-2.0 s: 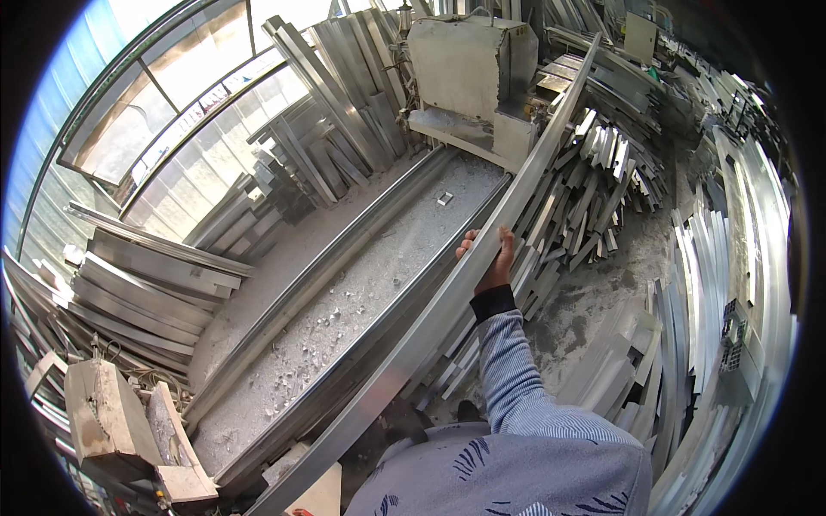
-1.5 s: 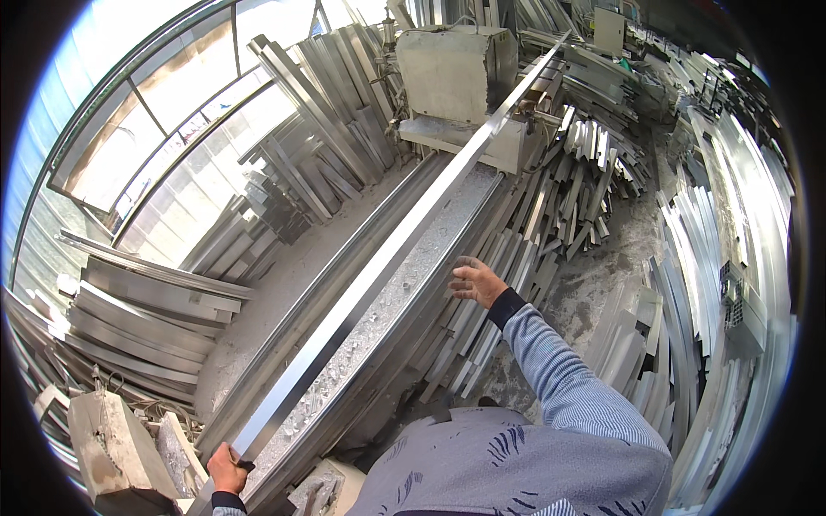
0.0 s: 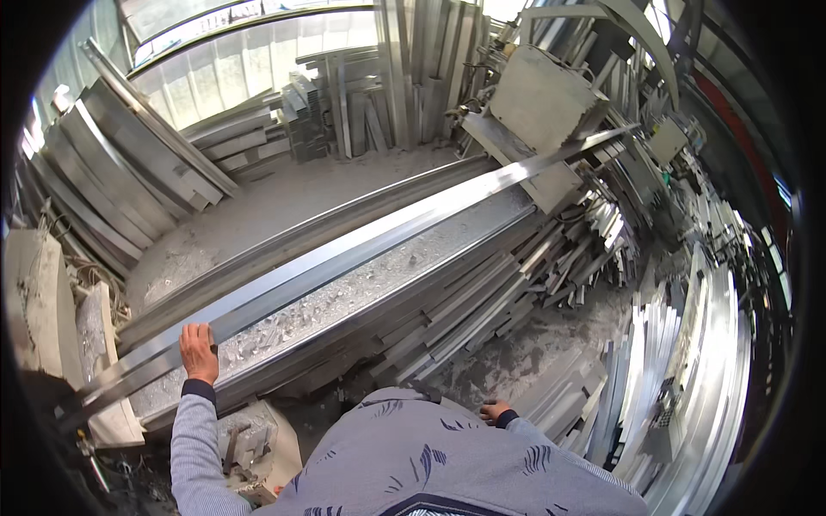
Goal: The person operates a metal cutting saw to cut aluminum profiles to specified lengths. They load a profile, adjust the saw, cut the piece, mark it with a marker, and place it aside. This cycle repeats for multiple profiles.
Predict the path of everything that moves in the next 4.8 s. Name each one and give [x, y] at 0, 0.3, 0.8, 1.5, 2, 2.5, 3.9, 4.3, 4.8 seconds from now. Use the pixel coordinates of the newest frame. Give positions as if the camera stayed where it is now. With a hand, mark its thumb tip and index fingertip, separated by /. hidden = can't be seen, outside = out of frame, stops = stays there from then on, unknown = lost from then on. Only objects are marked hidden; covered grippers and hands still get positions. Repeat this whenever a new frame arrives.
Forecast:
long aluminum profile: [355, 248] [364, 233] [376, 233] [376, 237] [250, 304] [206, 332] [157, 416] stops
left hand: [207, 333]/[207, 327] [202, 335]/[201, 325] [194, 336]/[195, 311] [207, 336]/[202, 306] [256, 297]/[253, 275] [274, 322]/[251, 299] [232, 506]/[229, 502] [249, 506]/[241, 501] [248, 505]/[246, 505]
right hand: [479, 406]/[478, 400] [480, 424]/[485, 418] [481, 427]/[485, 424] [488, 416]/[491, 412] [480, 385]/[481, 377] [456, 370]/[454, 362] [472, 453]/[476, 449] [419, 467]/[419, 454] [393, 468]/[395, 456]

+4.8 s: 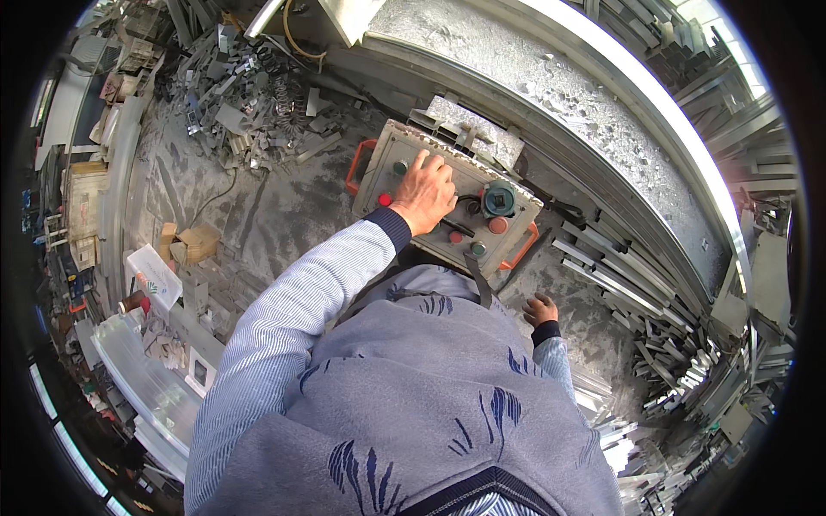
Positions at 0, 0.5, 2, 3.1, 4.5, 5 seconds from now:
long aluminum profile: [643, 80] [643, 80] [643, 80] outside outside outside
left hand: [452, 197]/[446, 194] [393, 179]/[389, 168] [278, 222]/[276, 224] [298, 243]/[296, 244] outside outside
right hand: [530, 299]/[534, 293] [525, 311]/[528, 307] [528, 85]/[536, 66] outside [498, 1]/outside outside

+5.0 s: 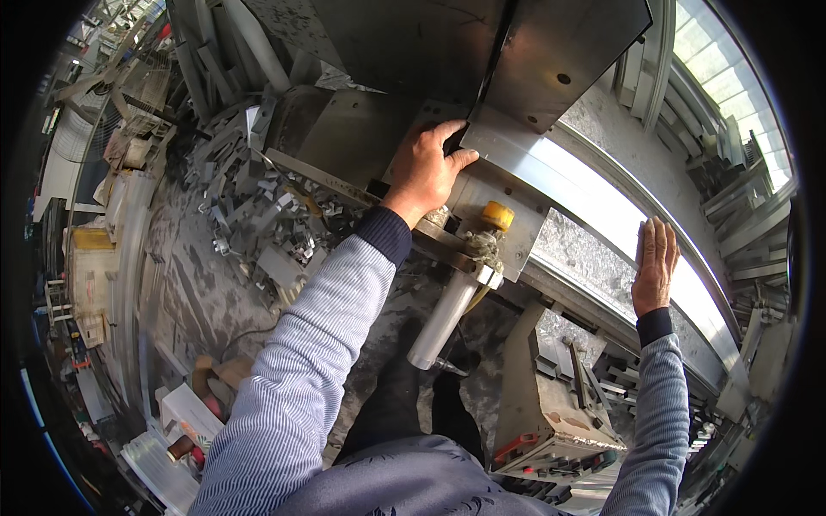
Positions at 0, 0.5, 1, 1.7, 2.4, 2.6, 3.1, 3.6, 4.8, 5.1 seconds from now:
long aluminum profile: [679, 271] [679, 269] [677, 265] [679, 268] [683, 273] [683, 277] [687, 290] [699, 303] [712, 324] [712, 322]
left hand: [475, 153]/[462, 124] [471, 151]/[461, 120] [475, 153]/[463, 124] [476, 153]/[465, 125] [475, 153]/[462, 125] [476, 152]/[462, 125] [462, 143]/[444, 114] [606, 241]/[619, 199] [613, 221]/[639, 206] [609, 208]/[633, 199]
right hand: [654, 260]/[648, 221] [641, 259]/[642, 208] [639, 258]/[642, 201] [639, 264]/[643, 201] [634, 263]/[641, 204] [634, 262]/[642, 204] [622, 271]/[637, 219] [538, 481]/[560, 469] [520, 455]/[524, 456] [524, 454]/[527, 455]

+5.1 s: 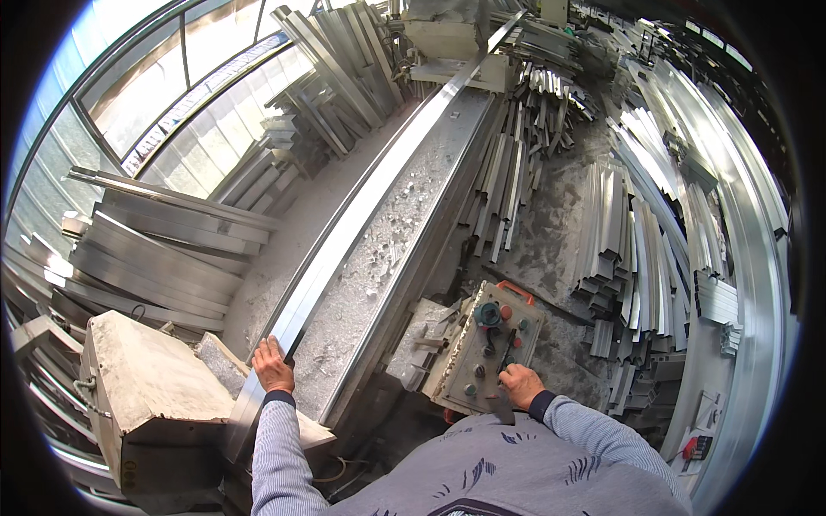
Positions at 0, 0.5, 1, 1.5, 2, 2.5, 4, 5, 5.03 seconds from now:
long aluminum profile: [351, 222] [355, 215] [334, 244] [395, 196] stops
left hand: [277, 357]/[268, 337] [285, 358]/[274, 335] [288, 356]/[282, 335] [320, 377]/[295, 360] [462, 512]/[454, 509] [506, 507]/[498, 506] [559, 492]/[554, 492] [570, 464]/[563, 467] [570, 465]/[562, 468]
right hand: [503, 385]/[505, 382] [500, 384]/[506, 379] [527, 402]/[528, 387] [533, 412]/[532, 402] [532, 361]/[521, 333] [529, 346]/[511, 328] [520, 327]/[500, 301] [521, 338]/[497, 313] [520, 338]/[497, 313]

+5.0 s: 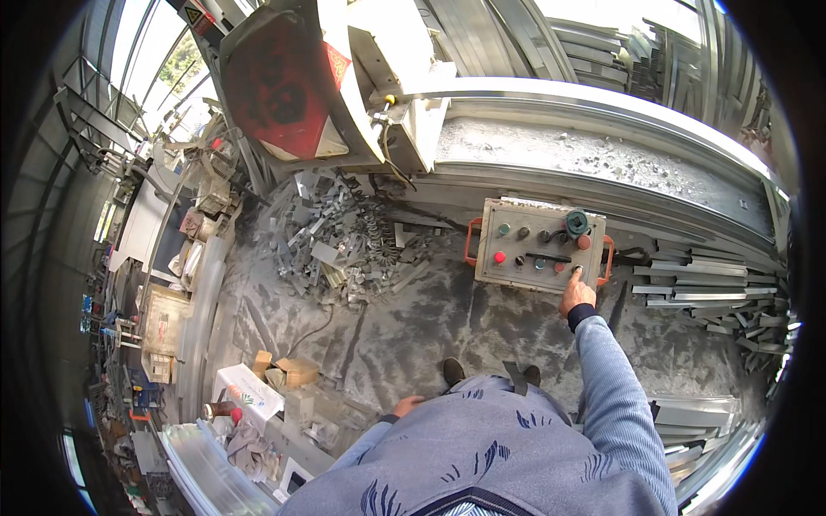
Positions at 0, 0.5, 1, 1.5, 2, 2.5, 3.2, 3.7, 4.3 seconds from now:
right hand: [565, 301]/[583, 268] [566, 297]/[585, 267] [569, 296]/[585, 267] [570, 298]/[585, 267] [568, 299]/[585, 267] [568, 298]/[585, 268] [568, 298]/[584, 269] [566, 303]/[585, 268] [568, 281]/[571, 267]

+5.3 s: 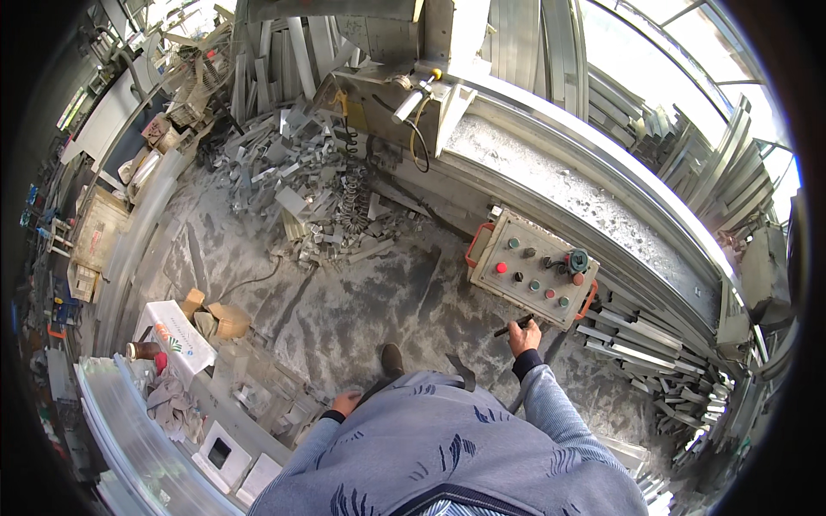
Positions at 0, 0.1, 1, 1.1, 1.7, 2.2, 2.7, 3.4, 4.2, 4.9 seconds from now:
long aluminum profile: [619, 160] [619, 160] [619, 160] [619, 160] [619, 160] [613, 171] [603, 159] [609, 210] [606, 211] [608, 197]
black marker pen: [514, 325] [512, 343] [497, 316] [495, 317] [496, 345] [411, 371] [516, 302] [554, 253] [585, 206] [603, 197]
left hand: [361, 397]/[360, 395] [356, 390]/[354, 386] [338, 311]/[339, 308] [345, 289]/[345, 285] [466, 139]/[477, 127] [471, 108]/[489, 85] [467, 104]/[486, 81] [411, 114]/[426, 98] [410, 130]/[439, 102] [411, 147]/[436, 115]
right hand: [510, 324]/[516, 325] [509, 340]/[510, 345] [512, 290]/[505, 296] [510, 293]/[503, 299] [518, 332]/[510, 336] [427, 360]/[421, 361] [532, 284]/[528, 287] [593, 192]/[588, 170] [589, 182]/[588, 201] [620, 195]/[617, 185]

